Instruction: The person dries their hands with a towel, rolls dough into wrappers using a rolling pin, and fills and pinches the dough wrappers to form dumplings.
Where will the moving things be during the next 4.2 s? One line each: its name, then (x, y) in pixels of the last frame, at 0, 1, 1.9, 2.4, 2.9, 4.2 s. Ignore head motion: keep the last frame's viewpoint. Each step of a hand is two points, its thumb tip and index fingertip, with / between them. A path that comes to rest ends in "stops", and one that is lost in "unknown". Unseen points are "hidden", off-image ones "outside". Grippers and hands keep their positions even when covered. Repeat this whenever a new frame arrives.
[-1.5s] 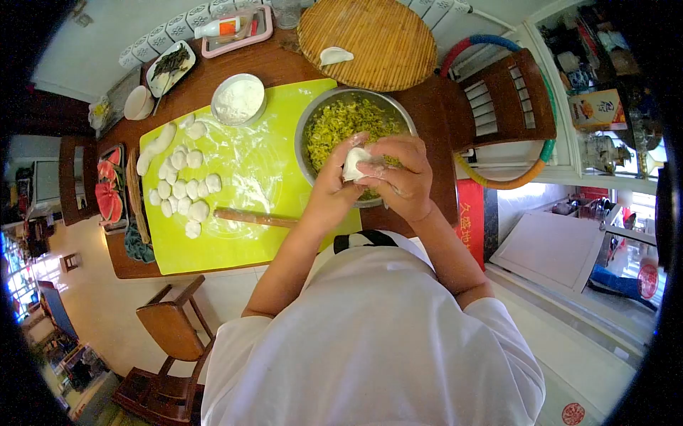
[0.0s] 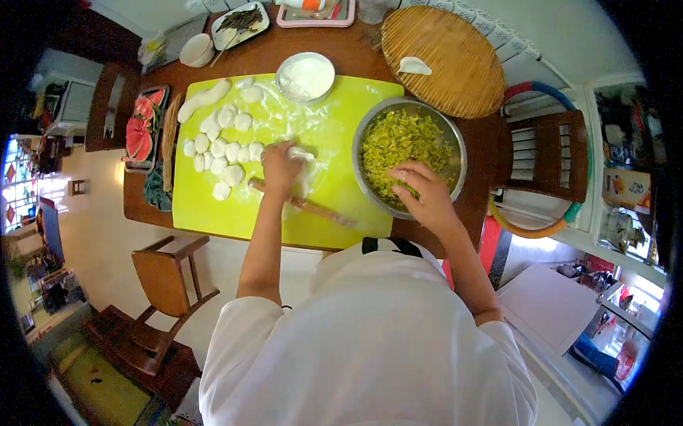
white folded dumpling: (301, 155) (418, 47) (411, 48) stops
wooden rolling pin: (303, 203) (303, 203) (303, 203) (305, 205) (314, 204) (322, 187)
metal spoon: hidden (433, 204) (421, 210) stops
white dough piece / wrapper: (256, 151) hidden (253, 153) (291, 169) (304, 185) (306, 180)
left hand: (298, 161)/(291, 143) (413, 55)/(411, 37) (242, 151)/(236, 151) (291, 170)/(292, 159) (306, 188)/(308, 179) (298, 178)/(302, 170)
right hand: (398, 189)/(395, 173) (439, 207)/(437, 198) (428, 204)/(415, 199) (322, 226)/(310, 208) (332, 216)/(324, 207) (317, 162)/(336, 144)

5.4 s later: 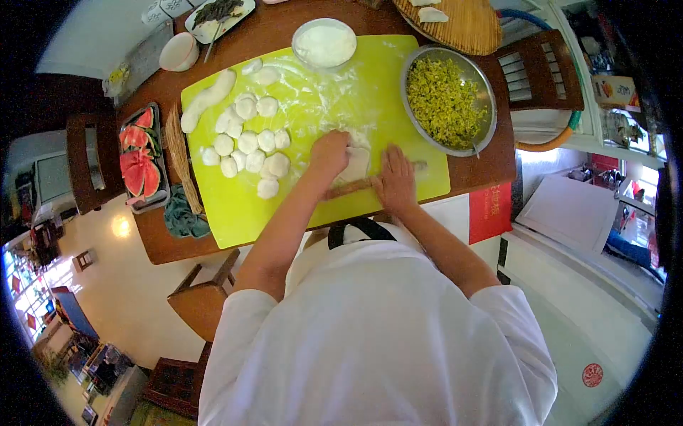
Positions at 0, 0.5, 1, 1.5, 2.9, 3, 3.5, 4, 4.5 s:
white dough piece / wrapper: (354, 162) (354, 166) (359, 161) (347, 105) stops
white dough piece / wrapper: (282, 138) (282, 138) (282, 138) (299, 136) (311, 139) (316, 139) (330, 169) (338, 169) (342, 174)
left hand: (349, 155)/(343, 144) (349, 160)/(344, 148) (357, 158)/(353, 147) (297, 139)/(289, 130) (296, 140)/(291, 133) (309, 143)/(304, 137) (323, 168)/(314, 157) (337, 164)/(337, 152) (337, 158)/(333, 150)
right hand: (375, 179)/(388, 153) (373, 177)/(387, 149) (373, 183)/(384, 153) (375, 182)/(382, 156) (374, 184)/(379, 160) (373, 183)/(378, 159) (365, 177)/(371, 150) (358, 156)/(369, 129) (363, 174)/(374, 146)

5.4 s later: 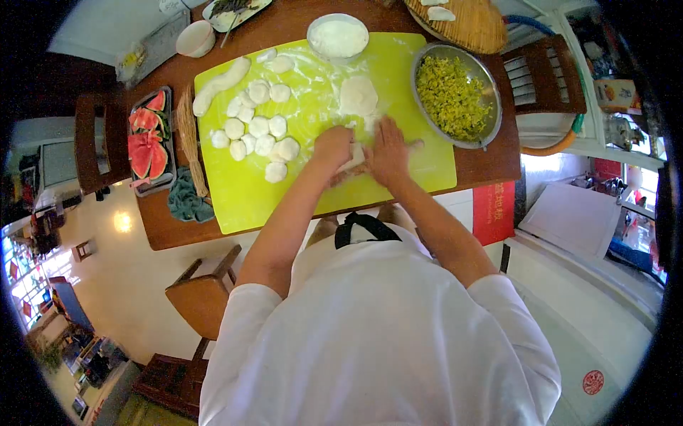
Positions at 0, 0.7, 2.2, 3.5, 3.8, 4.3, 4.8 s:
wooden rolling pin: (371, 164) (378, 183) (378, 147) stops
metal spoon: (479, 140) (479, 140) (502, 121) (494, 104) (484, 111) (497, 99) (489, 101)
white dough piece / wrapper: (353, 155) (350, 162) (441, 131) (471, 90) (467, 87) (467, 92) (462, 93)
left hand: (350, 154)/(344, 145) (350, 165)/(346, 151) (437, 120)/(433, 109) (462, 74)/(469, 70) (451, 72)/(463, 69) (449, 70)/(465, 70) (444, 70)/(461, 70)
right hand: (364, 149)/(380, 122) (378, 181)/(390, 154) (510, 113)/(506, 114) (516, 113)/(508, 108) (492, 132)/(489, 124) (525, 115)/(512, 111) (514, 115)/(502, 114)

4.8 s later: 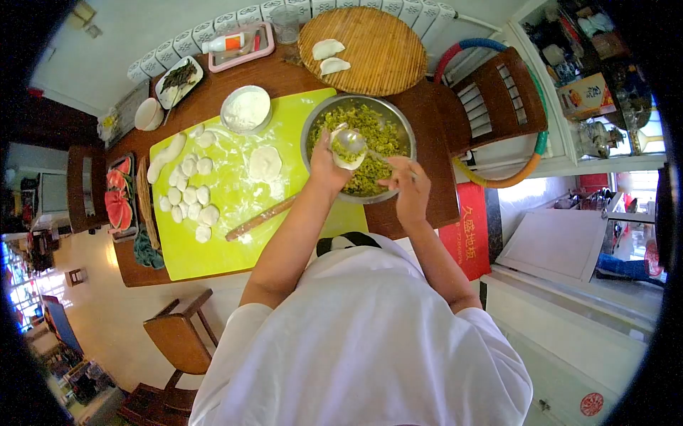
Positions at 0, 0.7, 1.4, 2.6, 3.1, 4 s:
metal spoon: (369, 152) (386, 185) hidden hidden hidden hidden
white dough piece / wrapper: (348, 148) (340, 149) (346, 158) (351, 170) (349, 175) (352, 167)
left hand: (324, 129)/(345, 124) (323, 129)/(339, 124) (328, 139)/(348, 134) (363, 183)/(359, 156) (367, 187)/(355, 141) (363, 181)/(357, 151)
right hand: (397, 162)/(385, 163) (391, 189)/(391, 183) (361, 185)/(361, 178) (364, 166)/(370, 160) (361, 175)/(360, 163) (359, 185)/(366, 160)

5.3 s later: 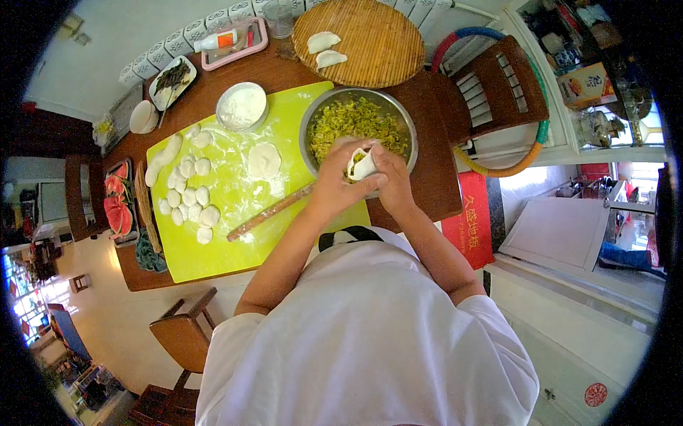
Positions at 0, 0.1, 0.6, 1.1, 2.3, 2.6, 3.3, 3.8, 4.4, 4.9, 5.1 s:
metal spoon: hidden hidden hidden hidden hidden hidden (389, 175) (389, 175) (385, 177) (408, 145) (397, 142)
white dough piece / wrapper: (265, 161) (265, 161) (265, 161) (265, 161) (265, 161) (265, 161) (265, 161) (265, 161) (264, 157) (257, 149) (281, 143)
white dough piece / wrapper: (362, 165) (359, 168) (357, 171) (356, 171) (331, 159) (335, 148) (366, 80) (365, 62) stops
left hand: (382, 180)/(369, 143) (384, 185)/(374, 147) (371, 167)/(371, 146) (362, 160)/(366, 146) (335, 172)/(333, 138) (346, 164)/(340, 132) (362, 123)/(342, 105) (245, 175)/(241, 173) (259, 159)/(249, 147) (243, 149)/(241, 143) (271, 140)/(273, 133)
right hand: (381, 147)/(361, 155) (373, 149)/(358, 164) (375, 150)/(359, 167) (369, 152)/(357, 172) (321, 170)/(340, 127) (341, 162)/(339, 146) (360, 86)/(357, 74) (360, 58)/(369, 43) (386, 176)/(383, 173) (413, 140)/(411, 137) (396, 136)/(393, 138)

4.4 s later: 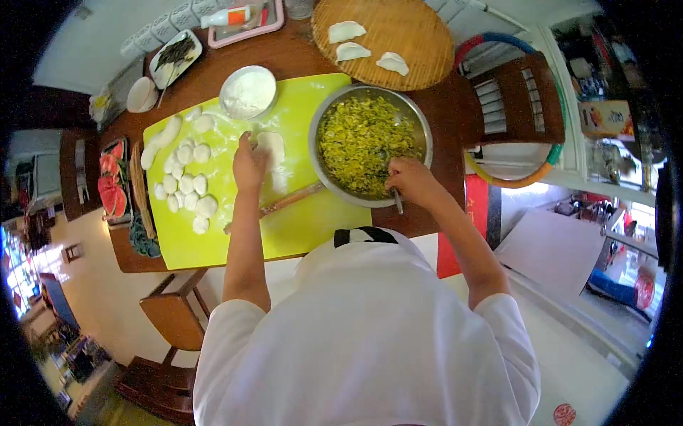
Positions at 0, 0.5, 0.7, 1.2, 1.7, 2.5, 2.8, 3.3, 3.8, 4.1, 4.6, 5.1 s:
metal spoon: (394, 186) (423, 158) (412, 153) (401, 149) (402, 146) (394, 152) (421, 145) (407, 154) (388, 165) (381, 174) (395, 166) (389, 172)
white dough piece / wrapper: (269, 149) (262, 143) (289, 141) (311, 141) (363, 139) (362, 138) (344, 142) (335, 148) (358, 149) stops
left hand: (263, 151)/(253, 138) (247, 143)/(246, 135) (278, 138)/(281, 128) (294, 130)/(312, 119) (346, 122)/(362, 116) (338, 120)/(360, 112) (321, 128)/(341, 118) (317, 134)/(330, 126) (337, 133)/(356, 127) (336, 131)/(357, 124) (340, 130)/(367, 127) (334, 128)/(363, 123)
right hand: (396, 185)/(392, 181) (429, 153)/(427, 149) (412, 146)/(408, 146) (409, 147)/(401, 145) (413, 149)/(404, 141) (410, 160)/(399, 156) (427, 141)/(424, 137) (415, 151)/(409, 150) (406, 171)/(400, 161) (390, 189)/(383, 178) (416, 175)/(404, 169) (407, 179)/(396, 175)

